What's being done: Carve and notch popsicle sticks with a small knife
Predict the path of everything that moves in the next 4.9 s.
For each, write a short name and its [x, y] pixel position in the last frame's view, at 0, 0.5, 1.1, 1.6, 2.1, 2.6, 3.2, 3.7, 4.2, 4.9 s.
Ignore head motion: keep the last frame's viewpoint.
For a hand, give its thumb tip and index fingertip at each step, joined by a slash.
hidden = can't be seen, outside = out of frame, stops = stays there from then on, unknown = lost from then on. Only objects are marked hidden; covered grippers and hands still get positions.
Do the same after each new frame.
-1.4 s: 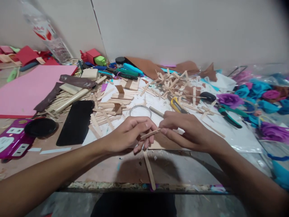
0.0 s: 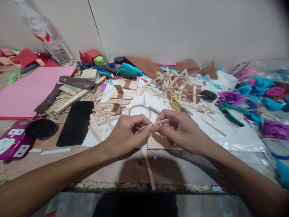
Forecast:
notched wooden popsicle stick: [154, 124] [157, 125] [164, 131] [162, 128] [159, 127] [164, 138] [161, 122] [162, 125] [159, 122] [158, 125]
left hand: [155, 127]/[152, 133] [157, 123]/[150, 128] [158, 131]/[153, 139] [156, 131]/[151, 138] [156, 133]/[149, 142] [160, 143]/[152, 153] [156, 128]/[157, 136] [155, 132]/[155, 138] [146, 128]/[153, 122] [149, 127]/[153, 124]
right hand: [154, 129]/[158, 130] [153, 137]/[155, 125] [152, 141]/[161, 134] [152, 135]/[158, 135] [152, 135]/[156, 135] [157, 146]/[163, 140] [154, 126]/[160, 129] [158, 129]/[163, 133] [158, 129]/[157, 125] [159, 127]/[157, 130]

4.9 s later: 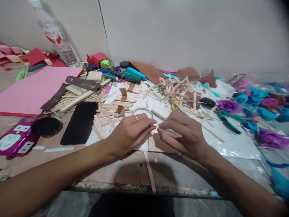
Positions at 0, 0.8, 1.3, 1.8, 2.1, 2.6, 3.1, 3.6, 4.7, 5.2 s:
notched wooden popsicle stick: [162, 128] [156, 135] [158, 137] [158, 136] [157, 137] [154, 138] [153, 139] [152, 136] [153, 140] [151, 148]
small carving knife with olive handle: [159, 116] [177, 110] [183, 124] [184, 127] [183, 128] [182, 130] [173, 125] [171, 121] [162, 137] hidden
left hand: [153, 129]/[157, 127] [152, 136]/[152, 139] [152, 135]/[153, 138] [154, 136]/[153, 139] [152, 137]/[149, 139] [150, 140]/[141, 145] [150, 140]/[141, 143] [150, 139]/[142, 144] [148, 139]/[144, 141] [149, 142]/[143, 146]
right hand: [162, 130]/[161, 132] [176, 106]/[182, 110] [202, 86]/[193, 113] [200, 100]/[191, 133] [210, 101]/[191, 135] [198, 101]/[187, 138] [193, 98]/[179, 131] [186, 92]/[177, 124] [159, 145]/[161, 144] [161, 142]/[159, 142]

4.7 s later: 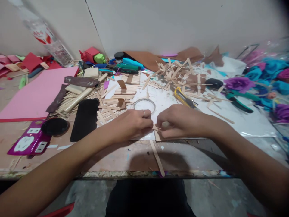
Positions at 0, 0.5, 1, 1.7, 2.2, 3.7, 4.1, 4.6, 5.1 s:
notched wooden popsicle stick: [156, 128] [155, 136] [154, 127] [155, 124] [156, 117] [156, 131] stops
small carving knife with olive handle: [165, 125] hidden hidden [170, 124] [176, 119] [205, 108] [189, 112] [186, 114] [179, 117]
left hand: [151, 128]/[147, 131] [152, 130]/[147, 136] [152, 130]/[147, 134] [152, 124]/[151, 128] [158, 120]/[156, 122] [162, 123]/[150, 130] [159, 120]/[156, 118] [164, 142]/[158, 127] [163, 139]/[156, 127]
right hand: [163, 132]/[165, 131] [164, 129]/[162, 130] [162, 128]/[163, 130] [160, 127]/[161, 128] [163, 121]/[160, 120] [227, 96]/[198, 124] [218, 73]/[196, 119] [207, 83]/[199, 128] [185, 95]/[191, 130]

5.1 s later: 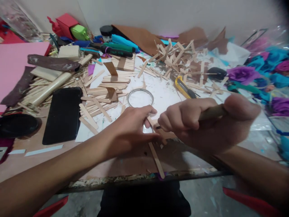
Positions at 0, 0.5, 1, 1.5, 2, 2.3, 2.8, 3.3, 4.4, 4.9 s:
notched wooden popsicle stick: [155, 129] [159, 124] [159, 130] [161, 131] [162, 131] [162, 133] [162, 131] [165, 128] [164, 134] [164, 129]
small carving knife with olive handle: [196, 116] [211, 101] [198, 103] [195, 104] [189, 102] [178, 103] [173, 100] [194, 91] [193, 106] [191, 100]
left hand: [163, 138]/[154, 124] [152, 127]/[144, 133] [151, 132]/[150, 134] [150, 133]/[148, 140] [152, 134]/[147, 142] [154, 135]/[150, 142] [154, 133]/[151, 140] [151, 127]/[150, 138] [152, 134]/[146, 142] [151, 133]/[149, 142]

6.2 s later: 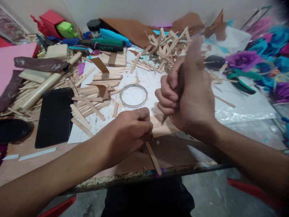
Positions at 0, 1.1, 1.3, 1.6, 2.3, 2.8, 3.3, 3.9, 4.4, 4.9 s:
notched wooden popsicle stick: [158, 125] [156, 123] [156, 126] [157, 121] [143, 98] [146, 100] [155, 107] [155, 114] [157, 107] [152, 102]
small carving knife with olive handle: [175, 96] [164, 101] [167, 98] [189, 87] [166, 82] [264, 41] hidden hidden hidden hidden
left hand: [147, 131]/[146, 140] [148, 130]/[145, 140] [150, 130]/[147, 139] [150, 123]/[150, 126] [141, 100]/[138, 102] [151, 111]/[146, 111] [157, 117]/[153, 119] [156, 119]/[154, 123] [156, 118]/[154, 120] [155, 114]/[152, 109]

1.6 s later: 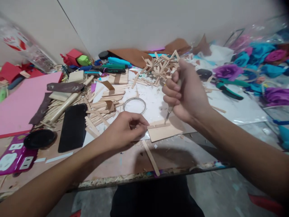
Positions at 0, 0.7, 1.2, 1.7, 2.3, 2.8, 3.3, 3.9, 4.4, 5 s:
notched wooden popsicle stick: [154, 127] [142, 109] [144, 111] [152, 116] [152, 121] [153, 115] [149, 112] [144, 105] [147, 103] [149, 104]
small carving knife with olive handle: [174, 99] [158, 96] [201, 77] [187, 95] [178, 101] [198, 92] [194, 99] [149, 122] stops
left hand: [148, 129]/[149, 131] [140, 111]/[138, 112] [149, 119]/[145, 119] [153, 124]/[151, 125] [153, 126]/[152, 128] [153, 124]/[152, 126] [151, 121]/[150, 117] [146, 116]/[145, 119] [146, 117]/[146, 120] [149, 117]/[147, 122]
right hand: [184, 43]/[181, 78] [148, 104]/[152, 106] unknown

